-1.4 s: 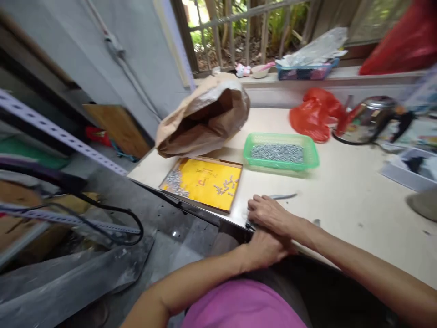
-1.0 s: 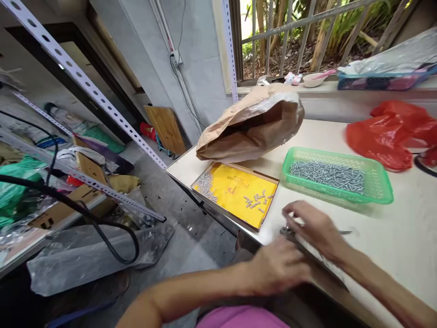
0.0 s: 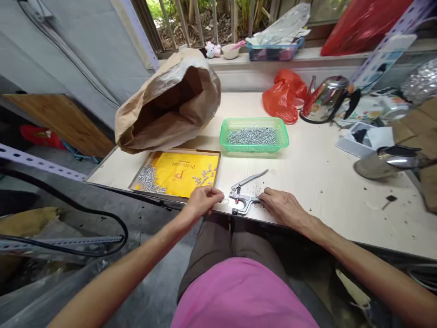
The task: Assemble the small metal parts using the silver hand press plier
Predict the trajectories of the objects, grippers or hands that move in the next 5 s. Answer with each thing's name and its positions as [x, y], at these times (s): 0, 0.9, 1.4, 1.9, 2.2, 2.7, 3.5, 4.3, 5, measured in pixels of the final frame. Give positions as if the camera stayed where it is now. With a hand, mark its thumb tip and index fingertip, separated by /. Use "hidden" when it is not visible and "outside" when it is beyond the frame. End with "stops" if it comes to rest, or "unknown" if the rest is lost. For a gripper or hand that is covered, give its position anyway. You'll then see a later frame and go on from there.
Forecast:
silver hand press plier: [246, 194] [252, 193] [251, 193] [251, 194] [256, 192] [263, 195] [247, 194] [251, 204] [250, 197]
small metal pin: [223, 197] [242, 204] [243, 204] [241, 205] hidden hidden hidden hidden hidden
left hand: [221, 195]/[219, 197] [246, 207]/[238, 209] [247, 206]/[238, 209] [245, 205]/[236, 210] [255, 203]/[253, 195] [261, 200]/[261, 194] [279, 224]/[277, 207] [150, 179]/[154, 182] [186, 176]/[186, 178]
right hand: [264, 200]/[263, 204] [268, 202]/[267, 197] [267, 203]/[259, 173] [268, 202]/[266, 186] [267, 202]/[266, 188] [267, 200]/[269, 197] [253, 187]/[253, 188] [256, 138]/[256, 128] [265, 205]/[260, 200]

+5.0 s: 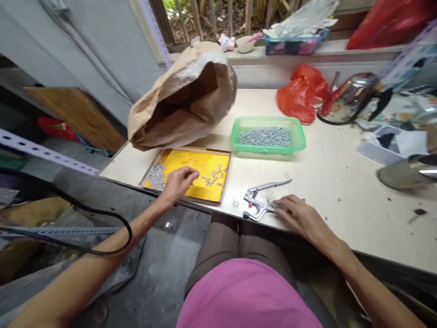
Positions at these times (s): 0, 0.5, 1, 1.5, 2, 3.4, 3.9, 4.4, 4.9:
silver hand press plier: [263, 200] [263, 198] [264, 197] [263, 198] [261, 198] [265, 191] [267, 192] [253, 193] [254, 195]
small metal pin: [199, 174] [252, 203] [252, 203] [252, 205] [251, 206] hidden hidden hidden hidden
left hand: [197, 176]/[198, 178] [253, 203]/[250, 208] [252, 203]/[249, 208] [252, 205]/[249, 210] [252, 206]/[245, 213] [267, 198]/[264, 189] [266, 199]/[265, 189] [294, 231]/[287, 207] [292, 251]/[288, 220]
right hand: [279, 210]/[273, 205] [282, 216]/[274, 208] [285, 212]/[275, 208] [284, 212]/[275, 209] [279, 216]/[278, 187] [274, 197]/[274, 189] [273, 201]/[274, 190] [271, 175]/[269, 176] [235, 201]/[235, 205]

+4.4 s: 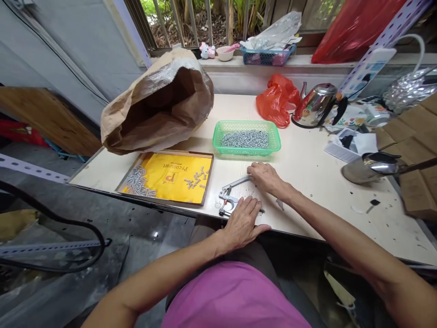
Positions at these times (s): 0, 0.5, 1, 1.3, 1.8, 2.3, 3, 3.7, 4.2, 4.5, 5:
silver hand press plier: [234, 194] [234, 196] [235, 206] [235, 206] [232, 198] [235, 196] [237, 196] [237, 194] [246, 193] [249, 196] [236, 195]
left hand: [270, 228]/[264, 205] [268, 247]/[264, 217] [139, 177]/[141, 179] [141, 177]/[143, 178] [153, 174]/[155, 176] [228, 203]/[225, 207] [232, 208]/[224, 212] [232, 208]/[222, 213] [247, 202]/[248, 186] [249, 200]/[246, 196] [255, 215]/[258, 202]
right hand: [249, 176]/[248, 177] [214, 203]/[215, 207] unknown

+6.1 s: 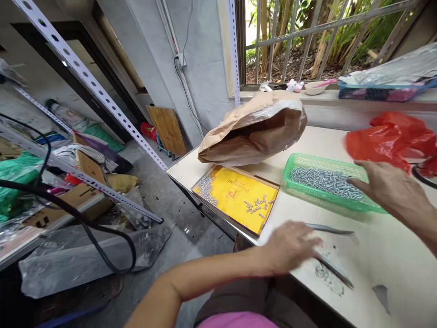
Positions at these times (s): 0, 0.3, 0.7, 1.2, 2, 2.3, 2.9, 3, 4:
silver hand press plier: [321, 249] [308, 242] [308, 242] [310, 235] [319, 245] stops
small metal pin: hidden hidden hidden [278, 217] [304, 252] [304, 252] [305, 256] stops
left hand: [311, 250]/[309, 237] [217, 176]/[215, 178] [211, 174]/[211, 176] [276, 215]/[272, 217] [307, 253]/[299, 258] [306, 252]/[299, 256] [307, 255]/[300, 259] [308, 256]/[302, 261] [307, 259]/[303, 263]
right hand: [343, 174]/[350, 165] [339, 227]/[335, 221] [325, 254]/[319, 248] [333, 259]/[327, 258] [354, 270]/[344, 269] stops

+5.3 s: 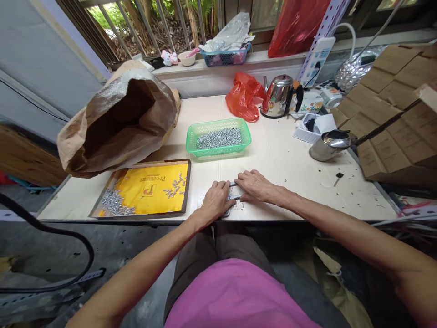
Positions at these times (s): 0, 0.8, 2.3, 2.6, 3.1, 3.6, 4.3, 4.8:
silver hand press plier: [234, 192] [223, 197] [219, 200] [223, 199] [225, 199] [225, 198] [225, 199] [235, 197]
left hand: [234, 202]/[233, 187] [244, 212]/[247, 201] unknown
right hand: [241, 199]/[238, 187] [240, 183]/[240, 182] [235, 199]/[231, 197] [243, 209]/[238, 205] [246, 205]/[242, 208] [246, 206]/[243, 206] [241, 206]/[240, 192] [241, 205]/[242, 195]

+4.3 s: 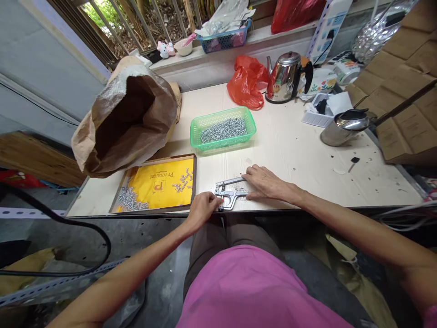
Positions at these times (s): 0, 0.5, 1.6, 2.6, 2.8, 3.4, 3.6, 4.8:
silver hand press plier: [231, 190] [241, 188] [232, 195] [229, 196] [229, 196] [231, 192] stops
small metal pin: hidden hidden hidden hidden hidden [210, 197] [219, 199] [220, 200]
left hand: [224, 199]/[218, 205] [240, 195]/[239, 184] [249, 242]/[246, 230] [127, 187]/[131, 183] [127, 186]/[130, 181] [210, 198]/[210, 200] [220, 199]/[217, 204] [226, 202]/[215, 208]
right hand: [248, 196]/[246, 182] [247, 196]/[248, 185] [217, 209]/[220, 209] [228, 149]/[226, 146] [232, 154]/[228, 151] [247, 200]/[244, 200] [247, 199]/[249, 202] [246, 199]/[239, 173]

